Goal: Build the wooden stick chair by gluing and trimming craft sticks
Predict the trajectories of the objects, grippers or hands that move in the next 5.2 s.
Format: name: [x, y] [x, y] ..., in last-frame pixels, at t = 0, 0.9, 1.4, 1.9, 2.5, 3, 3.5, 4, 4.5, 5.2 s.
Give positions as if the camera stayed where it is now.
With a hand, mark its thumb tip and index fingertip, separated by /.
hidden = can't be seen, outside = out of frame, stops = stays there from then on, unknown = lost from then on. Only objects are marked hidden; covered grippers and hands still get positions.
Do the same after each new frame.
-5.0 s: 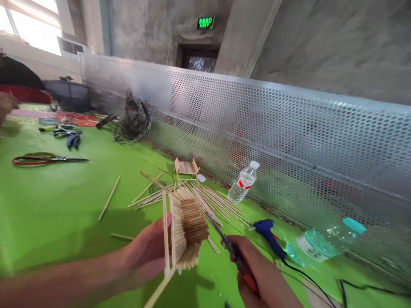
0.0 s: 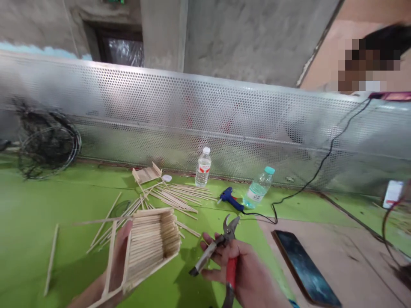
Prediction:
wooden stick chair: [149, 246] [157, 239] [159, 240] [157, 239] [159, 238] [147, 266] [154, 284] [162, 279] [163, 281] [162, 288]
red-handled cutting pliers: [227, 242] [237, 243] [235, 240] [231, 240] [232, 236] [204, 252] [200, 251] stops
left hand: [134, 220]/[161, 215] [144, 216]/[172, 216] [146, 218]/[178, 218] [143, 215]/[177, 215] [144, 218]/[172, 212] [137, 305]/[138, 213] outside/[143, 236] outside/[146, 237] outside/[143, 237] outside/[141, 244]
right hand: [227, 254]/[223, 243] [226, 247]/[225, 219] [221, 238]/[226, 218] [216, 240]/[223, 216] [218, 243]/[223, 222] [204, 273]/[202, 237] [204, 272]/[200, 243] [203, 266]/[199, 250] [204, 270]/[199, 250] [205, 267]/[198, 246]

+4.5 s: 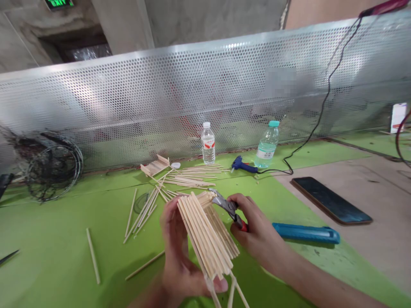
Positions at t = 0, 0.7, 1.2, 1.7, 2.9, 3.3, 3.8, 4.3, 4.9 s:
wooden stick chair: [205, 234] [207, 239] [207, 247] [208, 250] [207, 227] [205, 216] [201, 215] [206, 221] [210, 220]
red-handled cutting pliers: [230, 210] [230, 211] [232, 212] [233, 213] [229, 208] [230, 202] [235, 197] [229, 209] [230, 209]
left hand: [222, 298]/[174, 205] [233, 307]/[175, 208] outside/[178, 213] [211, 287]/[179, 215] [222, 253]/[182, 199] [217, 234]/[184, 197] [189, 211]/[181, 195] [201, 232]/[186, 194] [216, 236]/[193, 196]
right hand: [239, 225]/[228, 210] [239, 223]/[226, 207] [246, 225]/[231, 208] [245, 225]/[232, 211] [230, 212]/[236, 219] [231, 206]/[240, 217] [236, 206]/[233, 207] [238, 226]/[226, 212] [226, 215]/[233, 223]

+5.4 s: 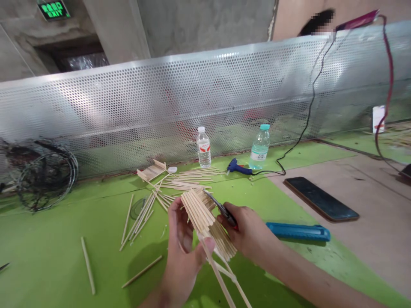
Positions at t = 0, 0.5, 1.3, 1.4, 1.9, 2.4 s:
wooden stick chair: [204, 222] [203, 221] [197, 215] [196, 213] [197, 214] [201, 216]
left hand: [213, 238]/[186, 198] [214, 238]/[186, 199] [205, 226]/[181, 196] [209, 226]/[180, 196] [199, 222]/[177, 197] [203, 229]/[179, 198]
right hand: [223, 218]/[228, 224] [230, 227]/[224, 218] [234, 225]/[229, 219] [234, 225]/[229, 219] [234, 226]/[223, 215] [233, 227]/[220, 212]

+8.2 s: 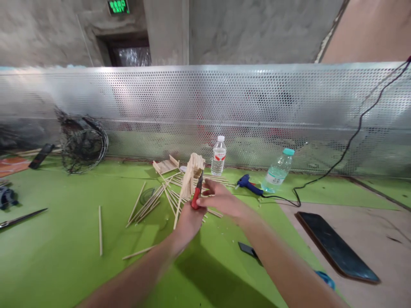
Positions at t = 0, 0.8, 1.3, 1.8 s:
wooden stick chair: [191, 175] [214, 185] [216, 188] [214, 192]
red-handled cutting pliers: [198, 190] [223, 201] [225, 203] [224, 205]
left hand: [205, 199]/[206, 198] [228, 230]/[229, 236] [225, 231]/[238, 234] [228, 229]/[238, 229]
right hand: [196, 204]/[198, 186] [237, 162]/[228, 164] [229, 167]/[218, 176] [225, 171]/[219, 181]

